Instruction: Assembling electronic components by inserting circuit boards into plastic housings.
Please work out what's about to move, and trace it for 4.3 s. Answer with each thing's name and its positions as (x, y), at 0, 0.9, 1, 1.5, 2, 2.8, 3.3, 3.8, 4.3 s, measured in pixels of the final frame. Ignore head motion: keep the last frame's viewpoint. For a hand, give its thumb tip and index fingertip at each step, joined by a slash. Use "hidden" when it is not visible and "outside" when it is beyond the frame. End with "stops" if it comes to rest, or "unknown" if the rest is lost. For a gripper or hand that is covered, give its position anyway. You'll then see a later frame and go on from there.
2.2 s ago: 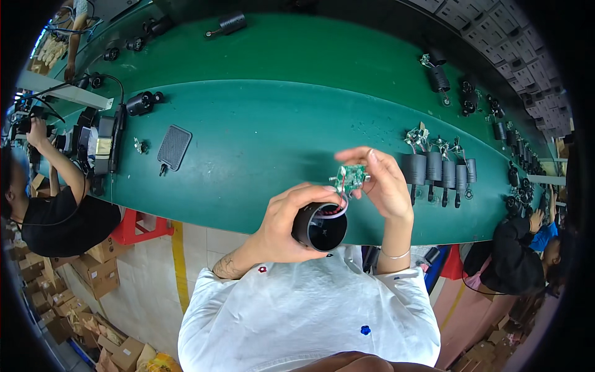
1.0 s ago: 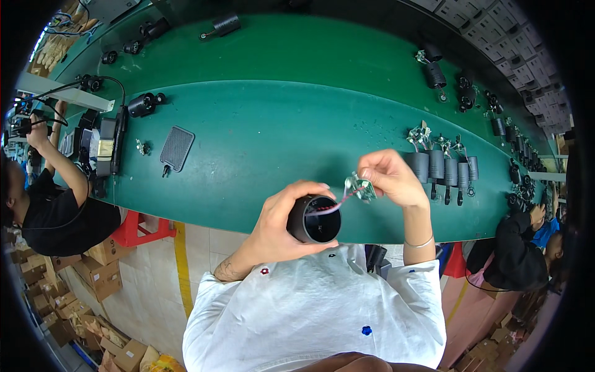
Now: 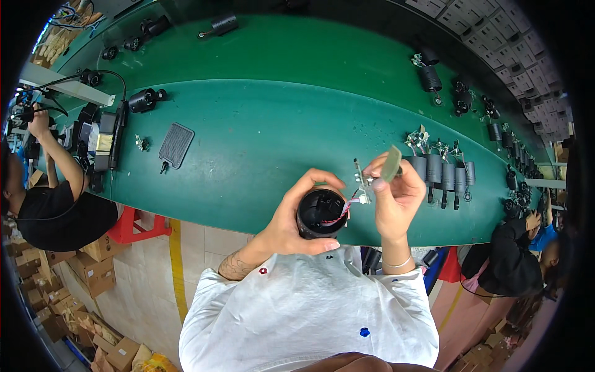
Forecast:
black cylindrical housing: (323, 214) (326, 211) (326, 209) (325, 206) (317, 236) (325, 231) (325, 209) (324, 211) (323, 215)
green wired circuit board: (363, 183) (359, 184) (355, 191) (347, 193) (385, 224) (350, 191) (345, 196) (325, 209) (322, 214)
left hand: (334, 243)/(340, 189) (344, 232)/(334, 183) (343, 229)/(336, 186) (341, 218)/(332, 182) (298, 272)/(348, 221) (334, 248)/(350, 208) (342, 226)/(338, 184) (340, 212)/(336, 184) (340, 209)/(335, 189)
right hand: (368, 182)/(372, 175) (358, 188)/(367, 178) (353, 200)/(361, 195) (351, 202)/(355, 201) (398, 214)/(406, 202) (349, 191)/(344, 182) (352, 203)/(353, 199) (339, 219)/(330, 218) (334, 219)/(325, 219)

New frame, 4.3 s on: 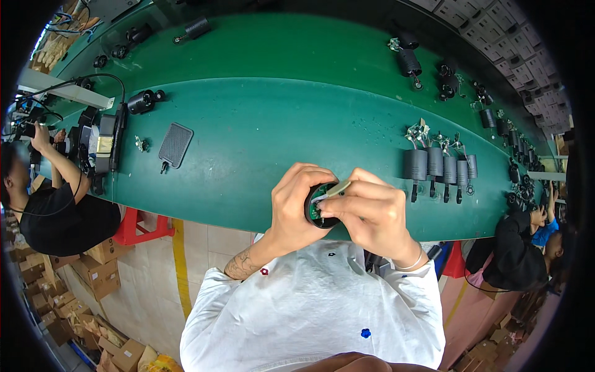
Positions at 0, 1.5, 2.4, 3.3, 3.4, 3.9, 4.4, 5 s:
black cylindrical housing: (322, 206) (325, 208) (331, 207) (333, 208) stops
green wired circuit board: (320, 205) (341, 217) (358, 217) (360, 223) (363, 217) (362, 216) (361, 222) (363, 223)
left hand: (338, 200)/(332, 179) (351, 207)/(332, 171) (370, 216)/(353, 182) (365, 206)/(352, 196) (365, 205)/(355, 199) (363, 207)/(362, 199) (370, 214)/(365, 198) (361, 207)/(368, 202)
right hand: (332, 209)/(323, 209) (348, 216)/(349, 179) (365, 222)/(376, 213) (348, 225)/(363, 221) (349, 227)/(368, 212) (349, 235)/(370, 188) (352, 246)/(372, 185) (366, 243)/(391, 190)

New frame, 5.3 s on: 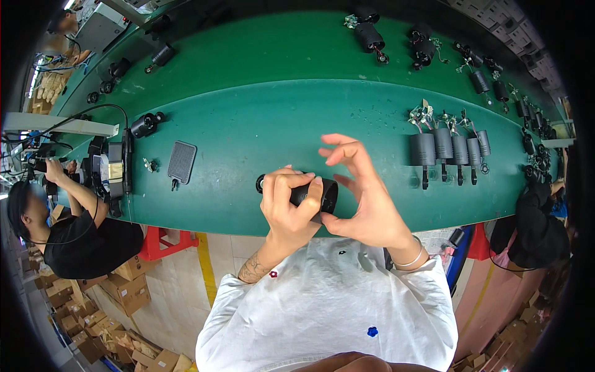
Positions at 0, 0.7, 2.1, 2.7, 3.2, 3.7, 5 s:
black cylindrical housing: (311, 194) (314, 198) (203, 17) stops
black cylindrical housing: (368, 36) (368, 36) (352, 33) (361, 57) (407, 122) (404, 119) (342, 255)
green wired circuit board: (351, 21) (351, 21) (333, 19) (336, 52) (379, 105) (374, 101) (360, 219)
left hand: (320, 188)/(321, 183) (327, 192)/(310, 174) (101, 339)/(135, 335) (106, 335)/(134, 331) (115, 350)/(141, 346) outside (358, 264)/(364, 226)
right hand: (322, 218)/(328, 168) (316, 205)/(335, 166) (358, 55)/(362, 45) (373, 84)/(369, 75) (410, 151)/(409, 139) (400, 153)/(399, 140) (369, 202)/(365, 189)

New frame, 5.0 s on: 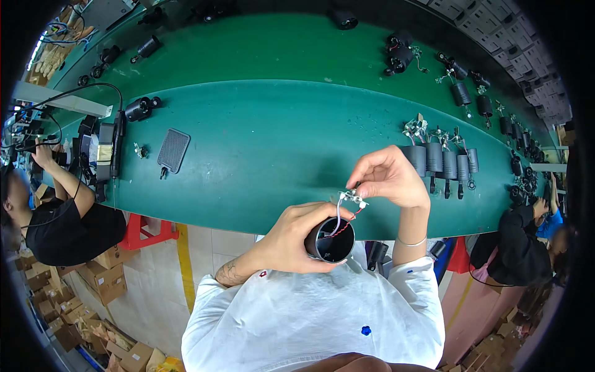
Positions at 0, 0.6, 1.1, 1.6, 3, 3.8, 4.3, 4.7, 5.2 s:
black cylindrical housing: (330, 240) (333, 226) (326, 222) (322, 220) (325, 215) (328, 209) (334, 215) stops
green wired circuit board: (352, 198) (365, 193) (351, 204) (334, 219) (359, 189) (356, 239) (343, 214) (336, 225) (351, 214)
left hand: (340, 257)/(348, 220) (335, 267)/(345, 209) (340, 257)/(341, 210) (344, 236)/(337, 195) (339, 234)/(336, 194) (341, 226)/(343, 189) (349, 226)/(358, 189) (352, 224)/(364, 184) (358, 222)/(355, 179)
right hand: (354, 198)/(351, 185) (366, 204)/(379, 194) (361, 212)/(364, 210) (350, 230)/(348, 235) (358, 197)/(366, 185) (372, 242)/(366, 243) (358, 225)/(350, 223) (353, 229)/(342, 230) (360, 221)/(353, 225)

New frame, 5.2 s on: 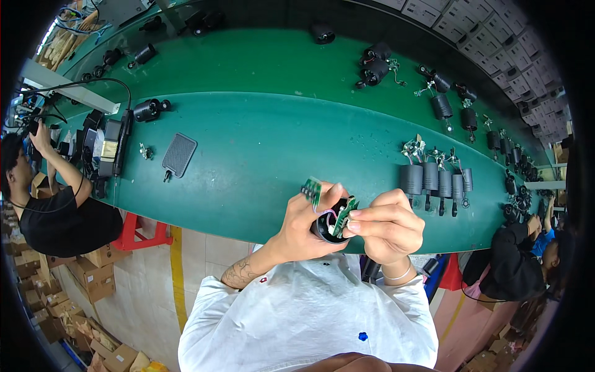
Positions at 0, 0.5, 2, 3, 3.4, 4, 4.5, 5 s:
black cylindrical housing: (330, 222) (326, 225) (328, 232) (332, 225) (339, 225) (340, 211) (342, 217) (341, 220)
green wired circuit board: (344, 217) (337, 222) (326, 231) (329, 224) (337, 223) (343, 211) (342, 217) (339, 224)
left hand: (350, 229)/(349, 184) (348, 221)/(349, 199) (343, 230)/(342, 175) (340, 233)/(339, 162) (346, 232)/(342, 160) (353, 223)/(353, 173) (355, 211)/(349, 194) (352, 210)/(347, 197)
right hand: (352, 225)/(346, 226) (349, 232)/(340, 232) (325, 227)/(330, 206) (332, 237)/(327, 202) (331, 234)/(331, 209) (343, 226)/(352, 217) (338, 225)/(343, 216) (339, 228)/(343, 221)

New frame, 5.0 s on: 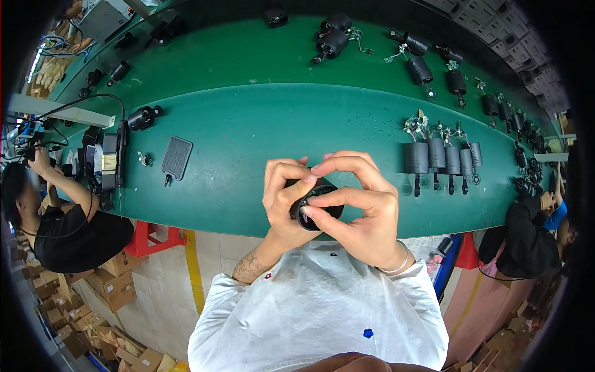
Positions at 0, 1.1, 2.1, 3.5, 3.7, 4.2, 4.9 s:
black cylindrical housing: (316, 204) (329, 202) (360, 156) (361, 148) (356, 151) (307, 116) (244, 20)
green wired circuit board: (311, 208) (326, 198) hidden (355, 150) (355, 154) hidden hidden
black cylindrical housing: (333, 44) (333, 44) (333, 44) (333, 44) (333, 44) (333, 44) (310, 62)
left hand: (331, 192)/(316, 179) (339, 198)/(340, 179) (333, 193)/(331, 158) (366, 207)/(353, 149) (372, 205)/(357, 150) (363, 206)/(347, 164) (311, 193)/(294, 156)
right hand: (313, 213)/(313, 205) (322, 203)/(333, 150) (344, 169)/(393, 147) (359, 149)/(373, 140) (358, 151)/(370, 141) (328, 107)/(302, 114) (316, 84)/(324, 52)

